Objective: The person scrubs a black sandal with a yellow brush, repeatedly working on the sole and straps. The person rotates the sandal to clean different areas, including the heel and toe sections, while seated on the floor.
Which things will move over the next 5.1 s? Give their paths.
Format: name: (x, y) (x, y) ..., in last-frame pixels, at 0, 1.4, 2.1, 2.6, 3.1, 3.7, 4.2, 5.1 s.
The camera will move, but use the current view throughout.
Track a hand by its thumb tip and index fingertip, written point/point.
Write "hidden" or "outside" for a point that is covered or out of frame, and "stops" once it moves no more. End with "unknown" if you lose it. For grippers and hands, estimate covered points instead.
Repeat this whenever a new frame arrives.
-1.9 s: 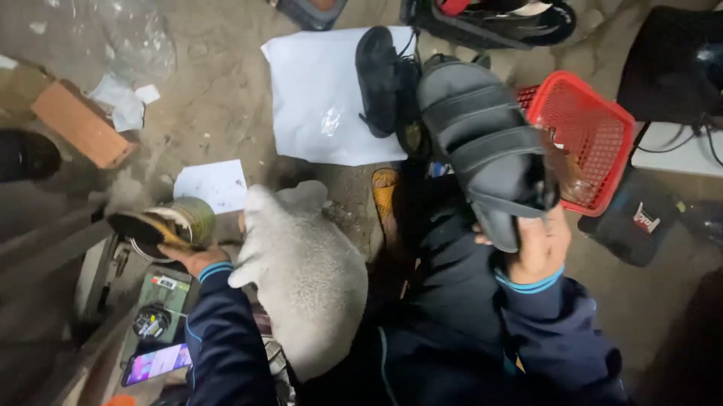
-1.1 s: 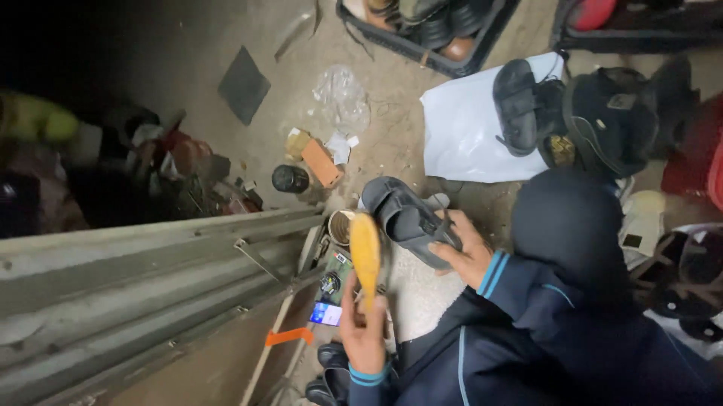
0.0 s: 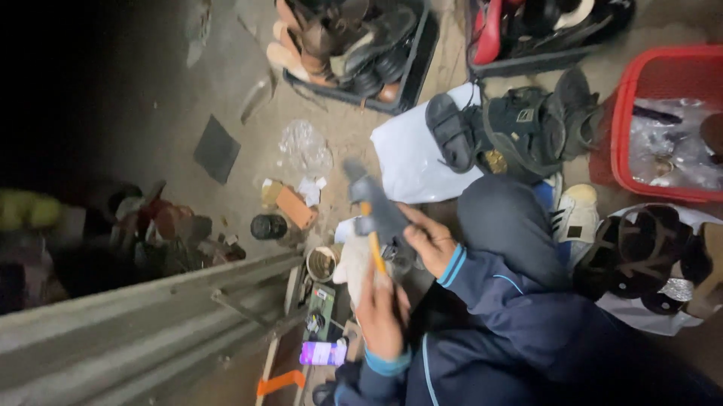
black strapped sandal: (380, 211) (364, 198) (363, 218) (371, 210) (363, 221) (353, 251) (377, 265) (399, 242)
yellow shoe brush: (372, 237) (371, 239) (359, 243) (363, 243) (352, 240) (365, 286) (329, 257) (351, 254)
left hand: (384, 276)/(375, 253) (379, 280)/(367, 253) (374, 283)/(364, 258) (377, 291)/(370, 261) (362, 278)/(356, 251) (360, 321)/(347, 289) (337, 283)/(334, 272) (360, 279)/(348, 262)
right hand: (407, 229)/(396, 205) (399, 204)/(382, 186) (387, 231)/(386, 204) (399, 227)/(398, 200) (391, 242)/(385, 212) (385, 254)/(375, 244) (397, 263)/(384, 251) (413, 224)/(403, 235)

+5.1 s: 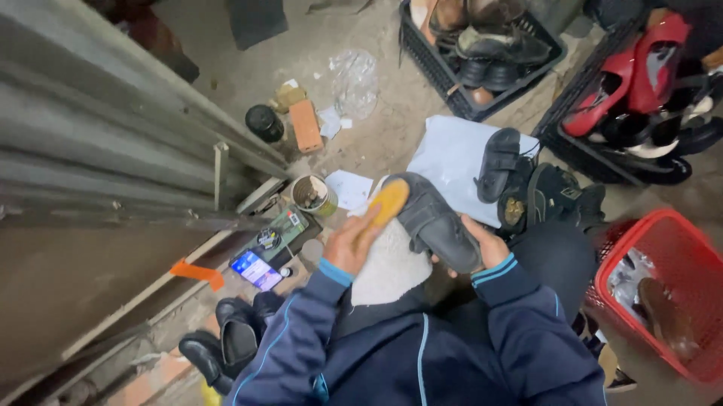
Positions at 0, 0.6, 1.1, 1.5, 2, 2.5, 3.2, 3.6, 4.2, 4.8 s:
black strapped sandal: (434, 222) (429, 222) (431, 221) (440, 215) (428, 218) (421, 196) (410, 228) (426, 237) (425, 234) (429, 208)
yellow shoe brush: (386, 204) (365, 186) (383, 217) (396, 199) (401, 201) (432, 242) (377, 197) (409, 232) (396, 226) (388, 181)
left hand: (378, 230)/(378, 209) (364, 207)/(358, 192) (377, 242)/(374, 220) (388, 230)/(384, 203) (388, 231)/(387, 207) (416, 276)/(422, 245) (369, 226)/(366, 200) (401, 257)/(403, 226) (389, 252)/(386, 226) (380, 215)/(374, 186)
right hand: (462, 217)/(439, 219) (461, 217)/(438, 220) (461, 215)/(437, 228) (467, 215)/(441, 199) (448, 230)/(438, 205) (483, 207)/(430, 192) (426, 248)/(426, 226) (418, 232)/(430, 206) (413, 230)/(424, 204) (451, 197)/(458, 181)

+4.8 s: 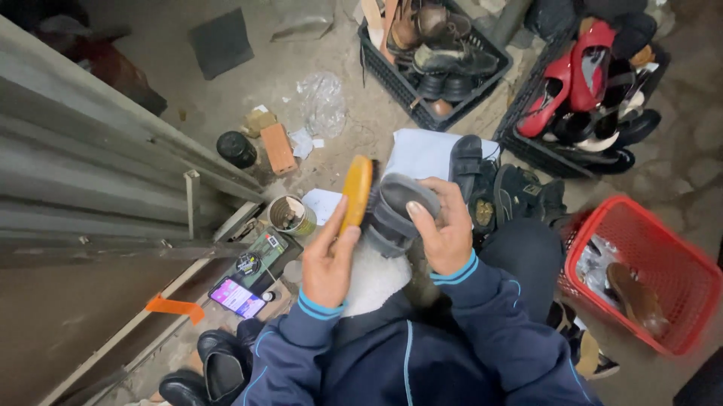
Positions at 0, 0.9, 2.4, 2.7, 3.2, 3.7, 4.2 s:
black strapped sandal: (398, 214) (403, 228) (393, 222) (390, 223) (402, 220) (393, 233) (417, 207)
yellow shoe brush: (357, 193) (403, 245) (329, 248) (357, 236) (382, 259) (375, 259) (404, 261)
left hand: (353, 226)/(344, 198) (394, 279)/(392, 246) (323, 275)/(321, 254) (348, 265)/(345, 242) (371, 288)/(370, 261) (369, 285)/(366, 257) (386, 288)/(393, 262)
right hand: (417, 202)/(422, 186) (449, 246)/(435, 222) (427, 226)/(424, 212) (420, 228)/(418, 210) (437, 230)/(432, 204) (427, 229)/(389, 247) (449, 219)/(418, 212)

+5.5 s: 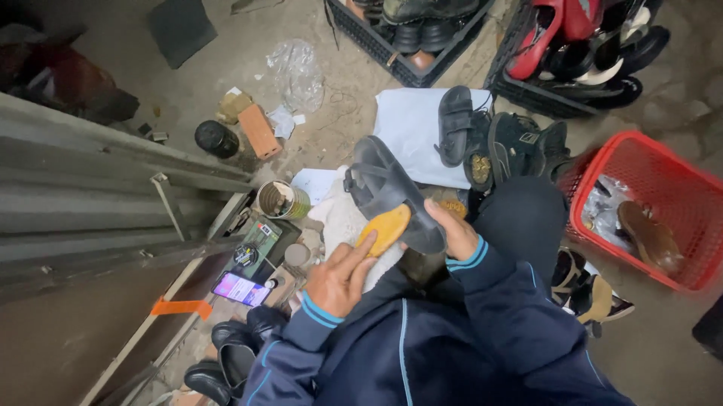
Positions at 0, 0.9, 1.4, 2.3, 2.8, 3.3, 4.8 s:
black strapped sandal: (393, 194) (404, 218) (432, 201) (446, 193) (455, 187) (475, 179) (490, 159)
yellow shoe brush: (384, 231) (359, 241) (410, 229) (410, 228) (431, 239) (443, 221) (459, 212)
left hand: (370, 263)/(375, 237) (340, 273)/(342, 240) (386, 260)/(394, 239) (391, 269)/(392, 243) (397, 275)/(404, 251) (415, 255)/(424, 233) (426, 257)/(434, 230)
right hand: (426, 195)/(403, 214) (440, 226)/(420, 179) (496, 164)/(437, 145) (507, 167)/(488, 159) (514, 152)/(467, 138) (537, 130)/(490, 127) (559, 128)/(515, 112)

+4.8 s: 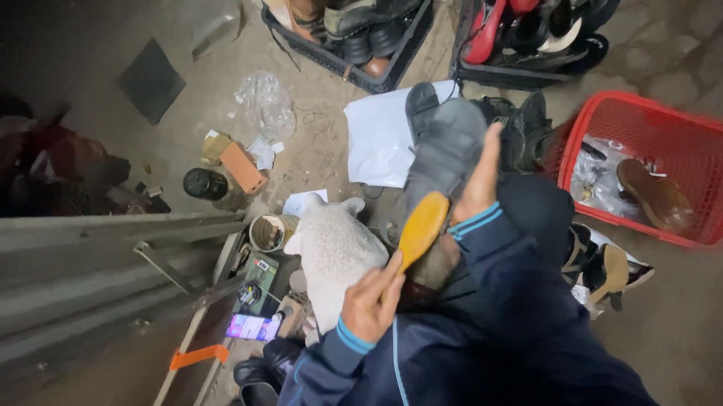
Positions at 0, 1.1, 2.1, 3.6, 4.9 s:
black strapped sandal: (442, 169) (471, 162) (434, 198) (473, 168) (405, 235)
yellow shoe brush: (421, 229) (416, 254) (414, 206) (418, 250) (379, 231)
left hand: (398, 281)/(399, 253) (387, 299)/(390, 273) (395, 257)/(393, 236) (393, 298)/(392, 272) (372, 260)/(364, 232)
right hand: (499, 126)/(455, 117) (533, 118)/(469, 106) (481, 165)/(458, 148) (543, 136)/(501, 114) (406, 172)/(409, 186)

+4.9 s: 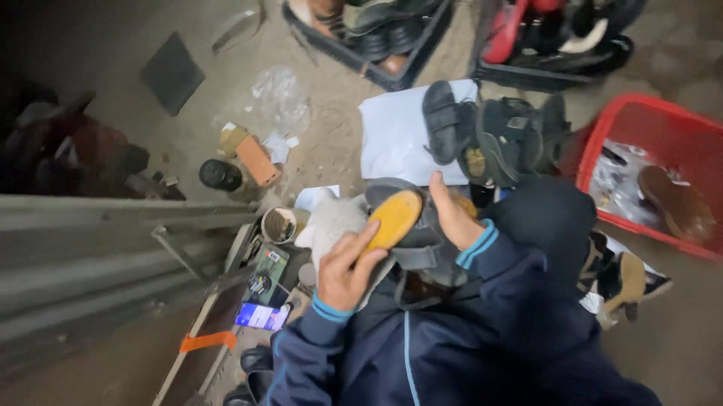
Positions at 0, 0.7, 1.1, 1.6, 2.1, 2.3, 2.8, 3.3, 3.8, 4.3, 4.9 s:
black strapped sandal: (416, 229) (392, 269) (395, 265) (398, 267) (392, 267) (376, 241) (375, 257) (383, 258) (379, 260) (376, 254) (379, 249)
yellow shoe brush: (391, 222) (328, 269) (339, 270) (307, 250) (317, 245) (328, 246) (324, 238) (341, 247) (333, 243) (330, 231) (339, 232)
left hand: (382, 251)/(376, 223) (323, 294)/(317, 271) (334, 293)/(327, 269) (309, 272)/(295, 253) (322, 266)/(305, 249) (331, 269)/(312, 247) (323, 262)/(310, 238) (339, 273)/(329, 248) (330, 266)/(321, 241) (329, 256)/(317, 231) (338, 257)/(326, 230)
right hand: (420, 165)/(422, 181) (355, 216)/(373, 225) (357, 214)/(374, 220) (370, 216)/(380, 220) (351, 210)/(371, 227) (353, 204)/(371, 220) (349, 242)/(361, 227) (373, 238)/(373, 227) (372, 235)/(368, 225) (367, 226)/(366, 214) (367, 227)/(367, 203)

